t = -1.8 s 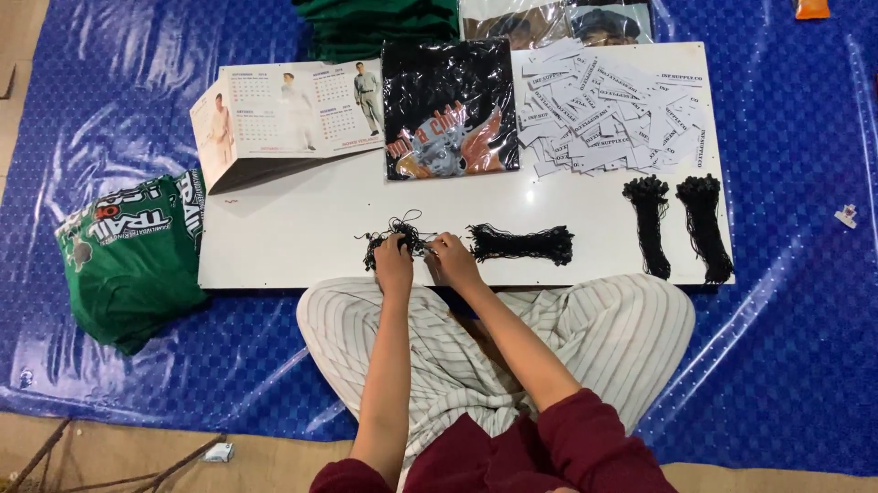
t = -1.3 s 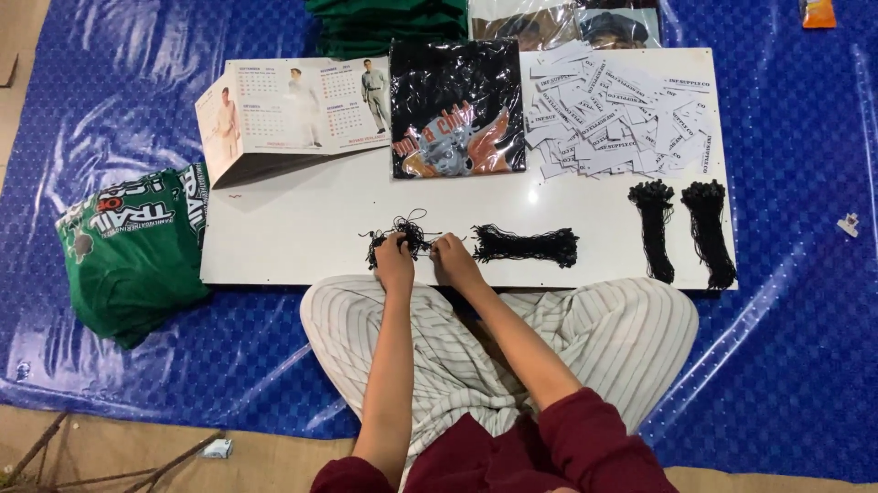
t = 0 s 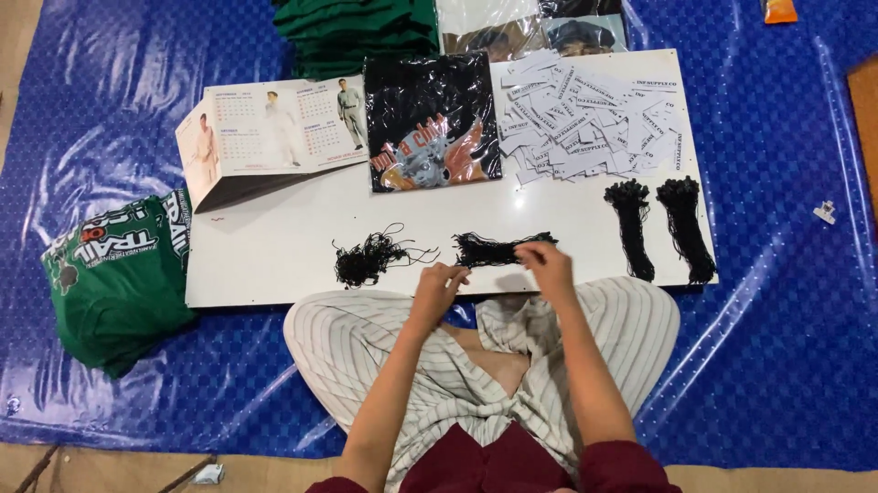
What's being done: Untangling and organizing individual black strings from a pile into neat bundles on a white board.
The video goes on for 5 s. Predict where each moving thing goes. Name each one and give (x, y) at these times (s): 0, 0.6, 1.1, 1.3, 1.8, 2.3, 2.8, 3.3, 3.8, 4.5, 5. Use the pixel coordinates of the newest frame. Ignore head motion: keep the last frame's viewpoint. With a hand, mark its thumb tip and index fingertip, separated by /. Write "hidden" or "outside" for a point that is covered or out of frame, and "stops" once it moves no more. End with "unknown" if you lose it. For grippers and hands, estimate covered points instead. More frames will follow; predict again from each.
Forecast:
single black string: (491, 260) (500, 245) (510, 247) (511, 245) (505, 248) hidden hidden hidden hidden hidden hidden
single black string: hidden hidden hidden hidden hidden hidden hidden hidden hidden (419, 247) (441, 244)
left hand: (466, 274)/(467, 273) (458, 248)/(454, 245) (506, 263)/(507, 255) (479, 259)/(479, 254) (467, 257)/(467, 249) (393, 260)/(401, 258) (403, 255)/(401, 246) (400, 249)/(393, 245) (401, 244)/(400, 242) (419, 253)/(418, 249) (404, 256)/(400, 254)
right hand: (519, 251)/(518, 248) (544, 246)/(546, 246) (529, 244)/(533, 245) (554, 238)/(557, 239) (549, 244)/(548, 243) (555, 240)/(554, 238) (555, 240)/(555, 238) (555, 242)/(555, 240) (524, 240)/(523, 234) (424, 248)/(420, 243) (467, 236)/(465, 232)

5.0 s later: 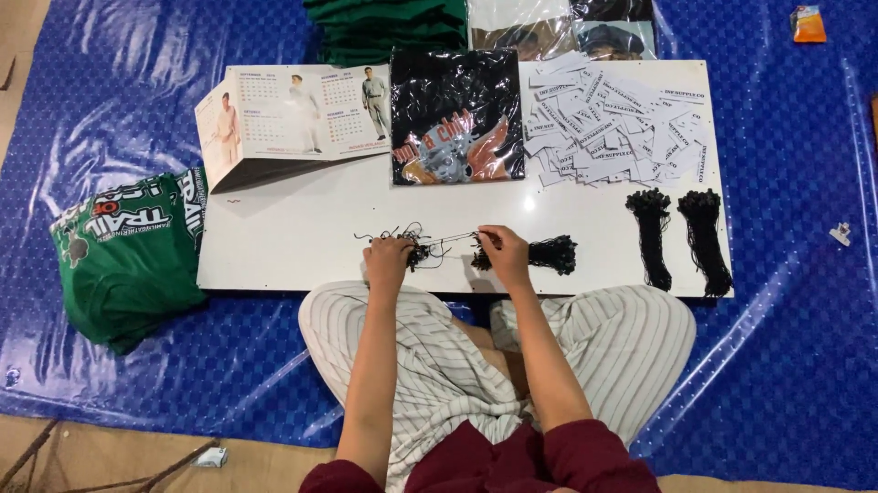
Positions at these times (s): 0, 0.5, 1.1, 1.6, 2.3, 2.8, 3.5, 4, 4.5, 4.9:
tangled pile of black strings: (398, 248) (390, 247) (404, 250) (419, 246) (438, 236) (393, 237) stops
single black string: (453, 238) (475, 241) (476, 246) (488, 233) (480, 238) (525, 237) (488, 263) (518, 247) (512, 248) hidden
left hand: (414, 248)/(410, 246) (390, 242)/(386, 243) (446, 264)/(445, 243) (409, 238)/(406, 238) (436, 247)/(443, 241) (376, 226)/(359, 217) (483, 275)/(486, 275) (470, 259)/(473, 253) (471, 253)/(470, 250) (462, 252)/(458, 244)
right hand: (481, 233)/(479, 228) (516, 238)/(512, 233) (496, 243)/(492, 238) (541, 233)/(540, 227) (493, 239)/(491, 235) (529, 234)/(525, 228) (498, 257)/(494, 254) (570, 242)/(564, 236) (561, 248)/(557, 245) (559, 250)/(565, 239)

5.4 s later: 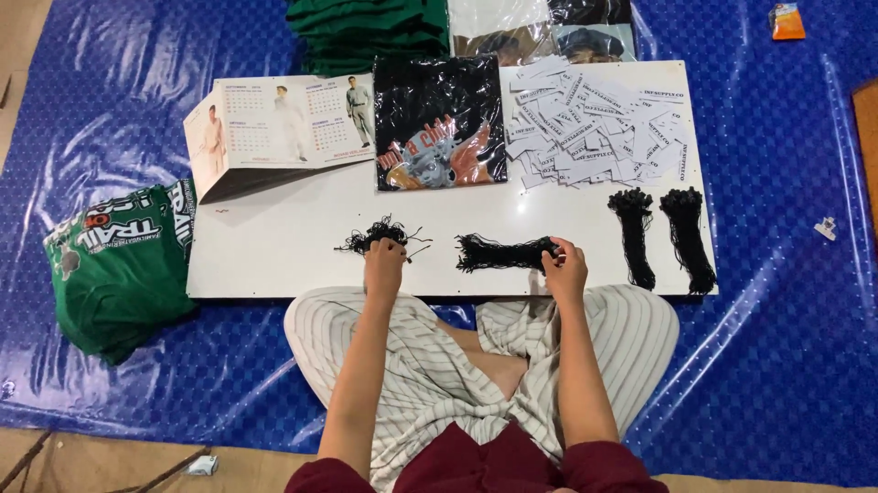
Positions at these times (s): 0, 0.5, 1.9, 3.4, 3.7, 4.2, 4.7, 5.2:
tangled pile of black strings: (380, 240) (388, 241) (388, 241) (388, 241) (421, 253) (425, 257) (377, 246) (377, 246)
single black string: hidden (454, 268) (506, 249) hidden hidden hidden hidden hidden
single black string: hidden hidden hidden (476, 267) (487, 255) (489, 252) (509, 254) (478, 276)
left hand: (404, 260)/(403, 254) (447, 269)/(451, 265) (465, 257)/(463, 250) (469, 274)/(469, 270) (445, 255)/(443, 253) (429, 264)/(436, 254) (420, 249)/(411, 232) (468, 282)/(471, 279)
right hand: (545, 254)/(552, 241) (480, 276)/(481, 261) (551, 253)/(553, 243) (482, 272)/(486, 262) (534, 251)/(540, 244) (528, 249)/(537, 241) (516, 255)/(521, 247) (485, 278)/(483, 263)

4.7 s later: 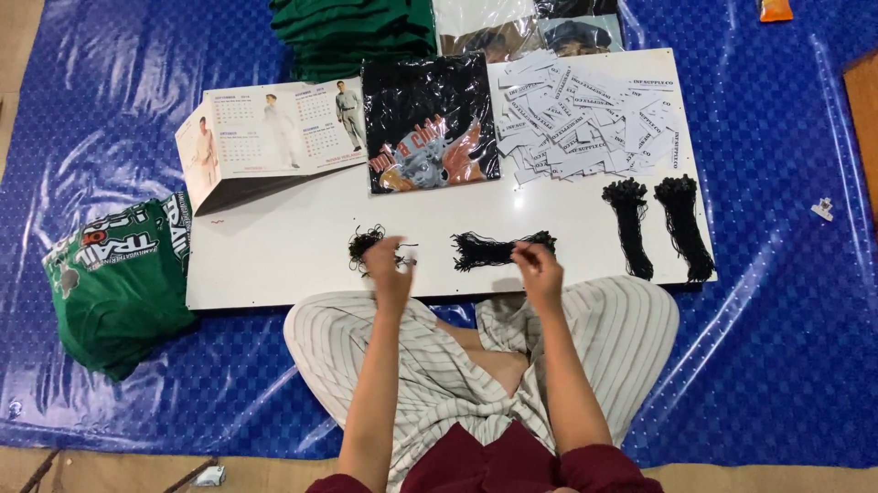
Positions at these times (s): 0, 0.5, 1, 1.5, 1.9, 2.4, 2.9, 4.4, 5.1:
tangled pile of black strings: (375, 251) (375, 251) (375, 251) (375, 251) (375, 251) (370, 247) (381, 246) (428, 250) (405, 246)
single black string: (505, 253) (475, 277) (491, 258) (500, 249) hidden hidden hidden hidden hidden
left hand: (415, 252)/(405, 236) (466, 283)/(469, 280) (448, 270)/(449, 268) (464, 256)/(459, 253) (412, 256)/(412, 249) (406, 263)/(410, 260) (403, 258)/(405, 255) (407, 239)/(409, 250) (377, 244)/(370, 229)
right hand: (512, 254)/(517, 246) (482, 278)/(480, 263) (527, 257)/(531, 242) (541, 251)/(547, 240) (485, 252)/(487, 248) (420, 265)/(423, 262) (463, 276)/(462, 274) (453, 237)/(442, 236) (448, 231)/(440, 222)

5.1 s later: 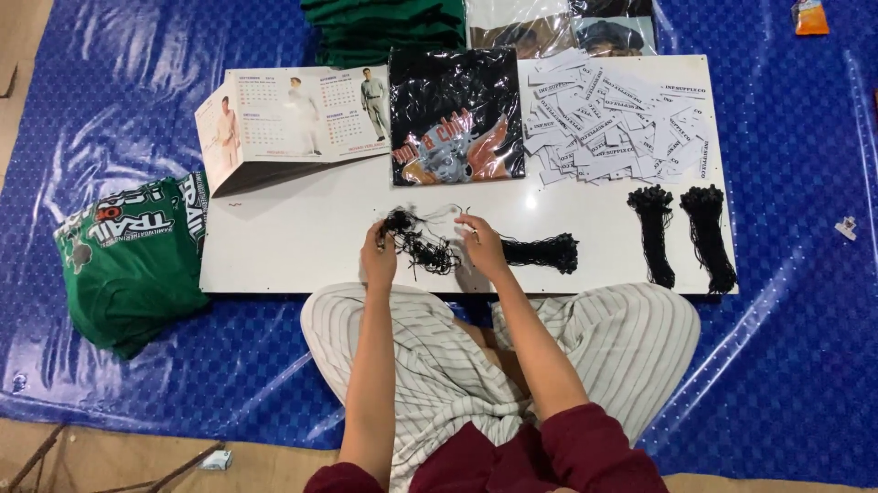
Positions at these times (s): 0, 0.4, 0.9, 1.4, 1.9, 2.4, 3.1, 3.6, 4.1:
tangled pile of black strings: (418, 241) (412, 236) (391, 230) (391, 238) stops
single black string: (446, 212) (451, 224) (452, 227) (463, 255) (513, 256) hidden hidden hidden hidden
left hand: (390, 237)/(383, 222) (404, 246)/(401, 227) (402, 253)/(406, 243) (462, 266)/(461, 251) (468, 261)/(468, 257) (492, 259)/(483, 241) (495, 259)/(498, 247) (487, 259)/(497, 250) (482, 259)/(494, 247)
right hand: (464, 228)/(455, 218) (458, 246)/(453, 238) (462, 239)/(467, 234) (466, 260)/(465, 256) (559, 251)/(560, 249) (564, 252)/(568, 241) (545, 264)/(545, 233) stops

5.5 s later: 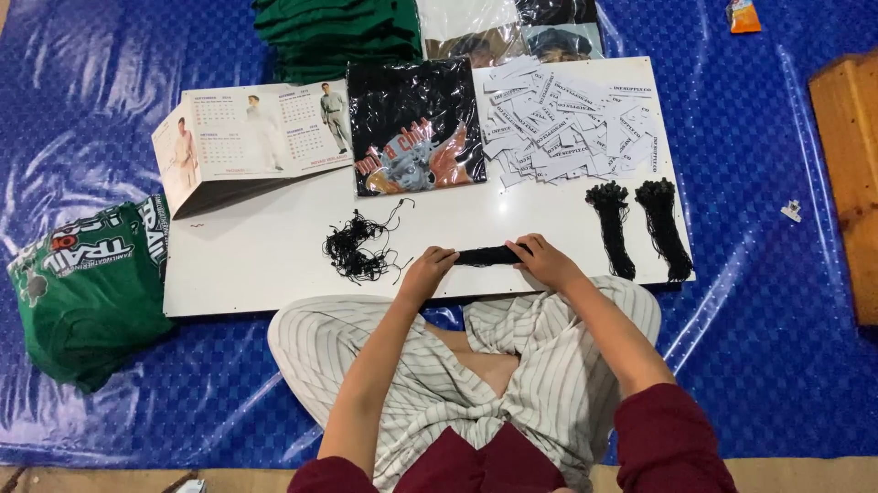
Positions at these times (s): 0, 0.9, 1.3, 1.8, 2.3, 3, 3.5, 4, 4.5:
single black string: hidden hidden (393, 253) (429, 263) (450, 252) (484, 250) hidden hidden hidden
left hand: (449, 262)/(458, 253) (389, 262)/(382, 260) (392, 252)/(394, 252) (427, 271)/(423, 263) (411, 261)/(412, 258) (446, 261)/(446, 252) (374, 245)/(373, 241) (399, 258)/(399, 252) (298, 253)/(293, 250)
right hand: (511, 265)/(504, 240) (492, 273)/(493, 242) (456, 271)/(458, 252) (436, 261)/(434, 259) (504, 243)/(499, 241) (526, 247)/(529, 246) (506, 248)/(512, 244) (404, 287)/(403, 283) (388, 272)/(389, 267)

